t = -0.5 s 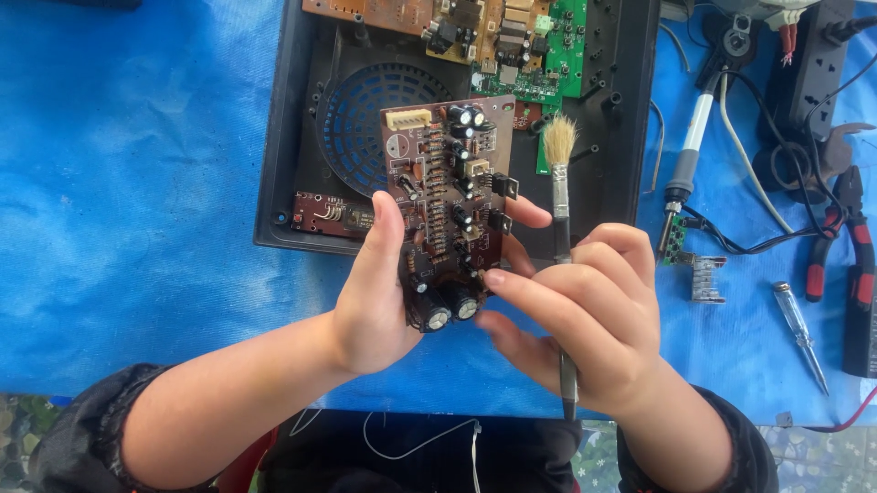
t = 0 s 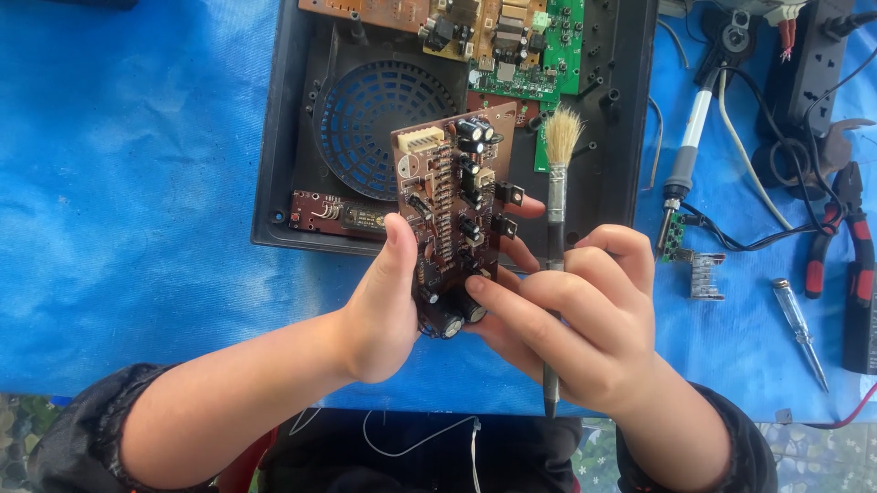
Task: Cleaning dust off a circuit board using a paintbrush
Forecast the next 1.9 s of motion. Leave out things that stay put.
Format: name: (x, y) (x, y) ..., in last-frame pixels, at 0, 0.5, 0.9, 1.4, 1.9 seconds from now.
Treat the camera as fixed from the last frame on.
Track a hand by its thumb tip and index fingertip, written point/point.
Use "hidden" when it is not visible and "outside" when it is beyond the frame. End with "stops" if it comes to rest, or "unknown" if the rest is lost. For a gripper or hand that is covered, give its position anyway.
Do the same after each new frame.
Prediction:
brown circuit board with capacitors: (452, 216) (446, 216) (433, 208) (409, 206) (411, 220)
left hand: (385, 221)/(530, 216) (380, 236)/(517, 208) (384, 246)/(506, 189) (393, 275)/(449, 119) (436, 316)/(443, 128)
right hand: (471, 320)/(478, 282) (472, 328)/(477, 278) (488, 308)/(484, 272) (500, 295)/(494, 262) (472, 324)/(501, 254)

